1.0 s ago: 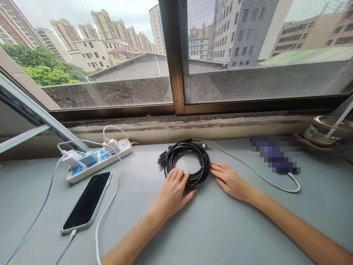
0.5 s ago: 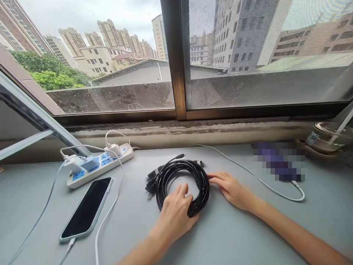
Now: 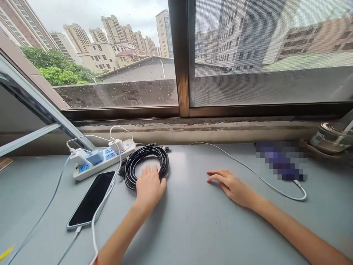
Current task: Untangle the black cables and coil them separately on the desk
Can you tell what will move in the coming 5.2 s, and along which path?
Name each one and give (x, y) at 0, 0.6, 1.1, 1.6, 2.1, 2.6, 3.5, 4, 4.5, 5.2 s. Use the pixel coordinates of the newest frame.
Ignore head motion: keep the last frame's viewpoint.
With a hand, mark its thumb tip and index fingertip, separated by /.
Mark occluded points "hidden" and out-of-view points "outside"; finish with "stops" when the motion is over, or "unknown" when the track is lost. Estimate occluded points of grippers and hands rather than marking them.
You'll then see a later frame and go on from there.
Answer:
black cable: hidden (142, 151) (169, 174) (196, 195) (186, 187) (155, 170) (192, 111) (190, 119) (207, 147) (209, 135)
left hand: (159, 178)/(157, 174) (147, 153)/(143, 156) unknown
right hand: (222, 182)/(209, 183) (221, 182)/(208, 183) (221, 181)/(208, 181) (220, 173)/(213, 172) (206, 212)/(200, 204) (183, 212)/(174, 186) unknown

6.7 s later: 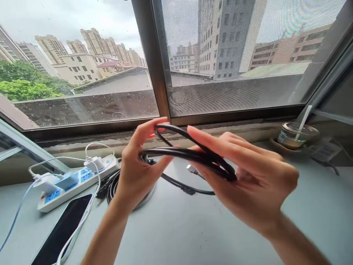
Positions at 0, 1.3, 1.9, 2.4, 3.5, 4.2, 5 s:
black cable: (188, 160) (199, 149) (176, 151) (179, 164) (163, 150) (174, 161) (188, 154)
left hand: (178, 153)/(165, 121) (196, 153)/(207, 159) (164, 143)/(166, 135) (182, 152)/(176, 153) (124, 126)/(123, 169) (148, 130)/(135, 166) (181, 150)/(170, 162)
right hand: (195, 160)/(194, 126) (208, 150)/(197, 126) (186, 145)/(183, 120) (186, 147)/(177, 136) (189, 146)/(182, 139) (191, 148)/(175, 150) (200, 139)/(189, 128)

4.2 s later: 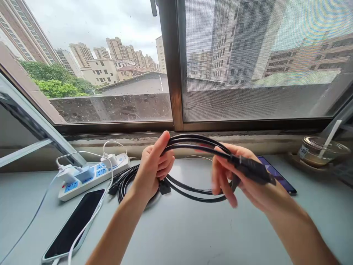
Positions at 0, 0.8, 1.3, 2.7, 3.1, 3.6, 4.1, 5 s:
black cable: (199, 166) (203, 159) (196, 148) (192, 174) (192, 178) stops
black cable: hidden hidden hidden hidden hidden (142, 179) (110, 135) (168, 147)
left hand: (170, 133)/(153, 166) (195, 155)/(183, 165) (183, 150)/(184, 165) (189, 194)/(200, 192) (175, 170)/(164, 175) (163, 170)/(155, 172) (135, 129)/(139, 138) (159, 125)/(173, 123)
right hand: (213, 154)/(195, 155) (216, 145)/(205, 133) (212, 142)/(210, 129) (207, 154)/(206, 154) (215, 142)/(213, 145) (219, 143)/(217, 144) (198, 164)/(198, 167) (182, 181)/(175, 182)

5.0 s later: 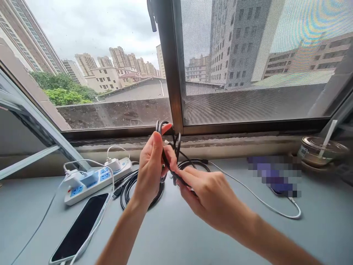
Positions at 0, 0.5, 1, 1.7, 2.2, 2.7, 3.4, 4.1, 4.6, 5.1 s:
black cable: (168, 151) (184, 143) (182, 140) (185, 168) (159, 175) (200, 167) (233, 180) (210, 175) (207, 160) (248, 181)
left hand: (160, 131)/(173, 128) (121, 125)/(138, 133) (40, 142)/(63, 145) (177, 161)/(174, 133) (84, 135)/(139, 114) (178, 143)/(166, 185) (210, 170)/(197, 139) (187, 145)/(182, 161) (165, 135)/(167, 160) (214, 165)/(211, 186)
right hand: (182, 183)/(176, 184) (240, 129)/(227, 128) unknown

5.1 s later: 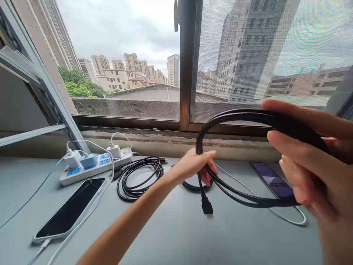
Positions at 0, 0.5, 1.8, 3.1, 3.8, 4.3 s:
black cable: (256, 157) (234, 148) (211, 139) (206, 148) (196, 172) (195, 175)
left hand: (219, 152)/(215, 173) (216, 144)/(221, 159) (199, 125)/(195, 128) (187, 120)/(183, 139) (190, 158)/(186, 155) (165, 140)/(158, 145)
right hand: (271, 136)/(267, 106) (244, 149)/(260, 106) (228, 127)/(232, 116) (218, 133)/(217, 123) (204, 162)/(202, 158) (204, 162)/(202, 161)

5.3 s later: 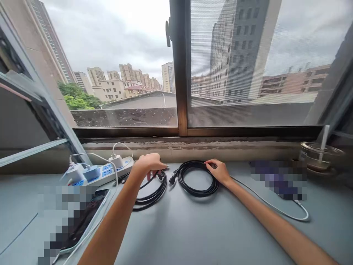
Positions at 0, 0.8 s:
black cable: (149, 181) (146, 140)
left hand: (163, 169)/(159, 175) (159, 125)/(162, 128)

